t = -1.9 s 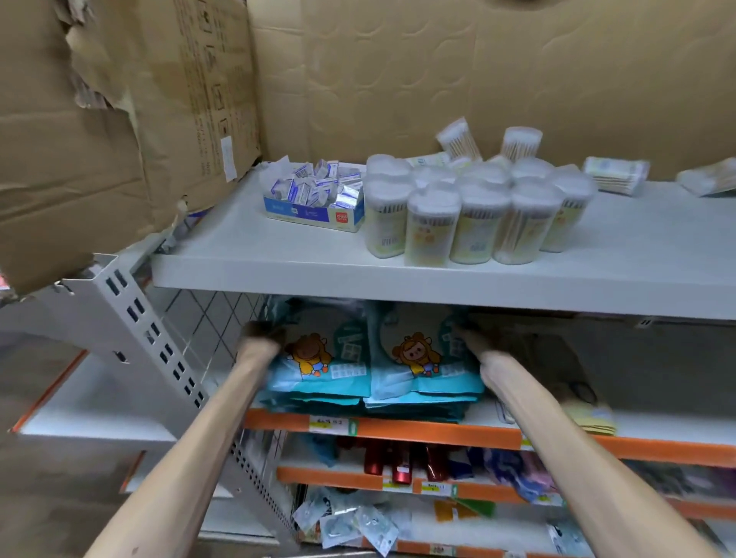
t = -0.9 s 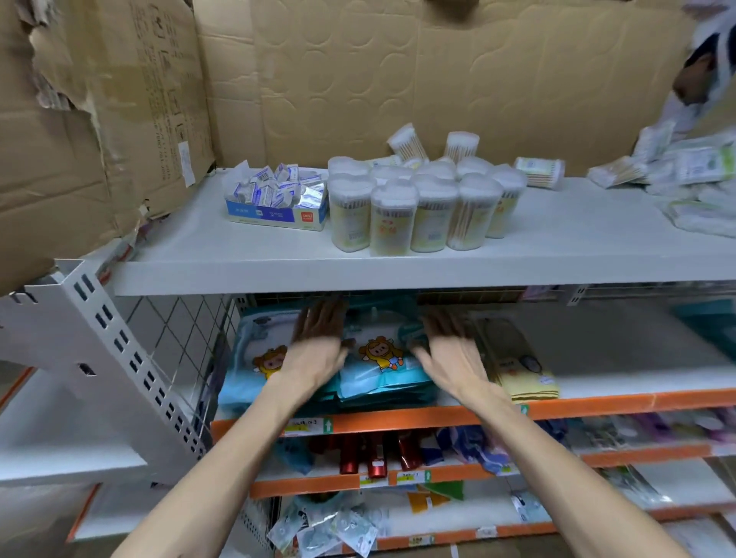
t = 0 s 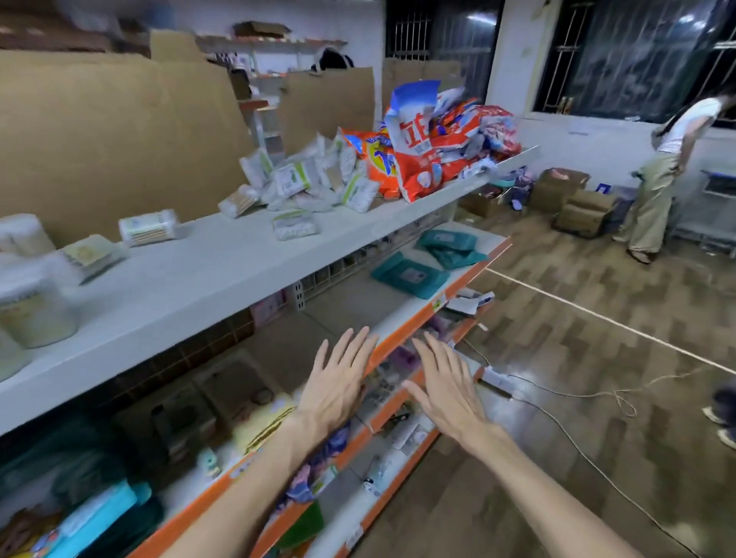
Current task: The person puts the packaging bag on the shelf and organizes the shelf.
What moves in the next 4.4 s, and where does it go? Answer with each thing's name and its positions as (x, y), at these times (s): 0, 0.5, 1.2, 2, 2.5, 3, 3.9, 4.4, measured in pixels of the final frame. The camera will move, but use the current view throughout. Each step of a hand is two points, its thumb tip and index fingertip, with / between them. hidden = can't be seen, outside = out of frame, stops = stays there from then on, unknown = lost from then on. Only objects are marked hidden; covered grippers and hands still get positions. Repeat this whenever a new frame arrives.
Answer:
teal cartoon packaging bag: (409, 275) (409, 275) (409, 275) (409, 275) (409, 275) (409, 275) (411, 277) (435, 241)
left hand: (360, 398)/(366, 343) (468, 334)/(465, 299) (526, 286)/(517, 259) (477, 261)/(466, 238) (455, 267)/(436, 263) (443, 284)/(436, 284) (441, 281)/(431, 282) (434, 236)/(439, 235)
right hand: (404, 380)/(418, 340) (516, 337)/(517, 312) (536, 296)/(534, 272) (491, 249)/(488, 233) (482, 250)/(475, 238) (482, 254)/(475, 242) (479, 255)/(472, 244) (473, 254)/(467, 244)

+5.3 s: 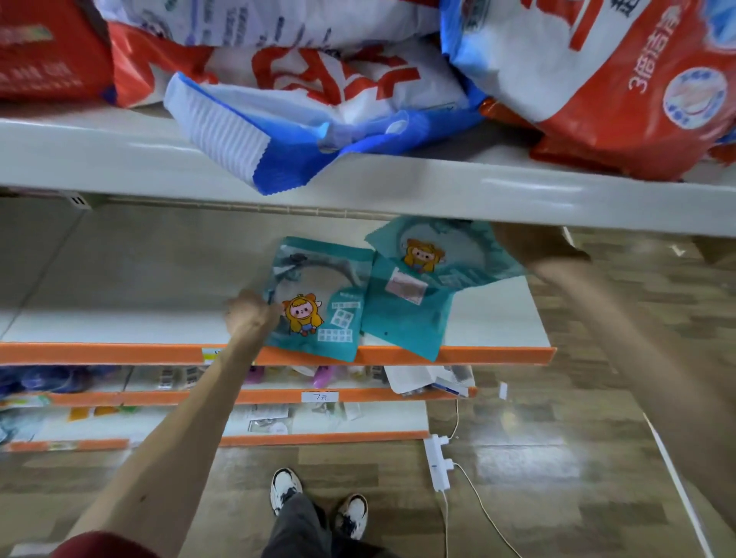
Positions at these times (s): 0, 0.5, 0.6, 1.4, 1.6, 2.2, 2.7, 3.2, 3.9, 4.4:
teal cartoon packaging bag: (317, 299) (286, 301) (288, 300) (290, 297) (288, 287) (201, 315) outside outside outside outside
teal cartoon packaging bag: (418, 276) (410, 283) (415, 281) (403, 288) (407, 287) (362, 311) (151, 385) outside outside outside
left hand: (276, 306)/(268, 312) (249, 311)/(245, 317) (253, 309)/(248, 314) (263, 285)/(255, 296) (255, 283)/(249, 289) (143, 342)/(139, 350) outside outside outside outside

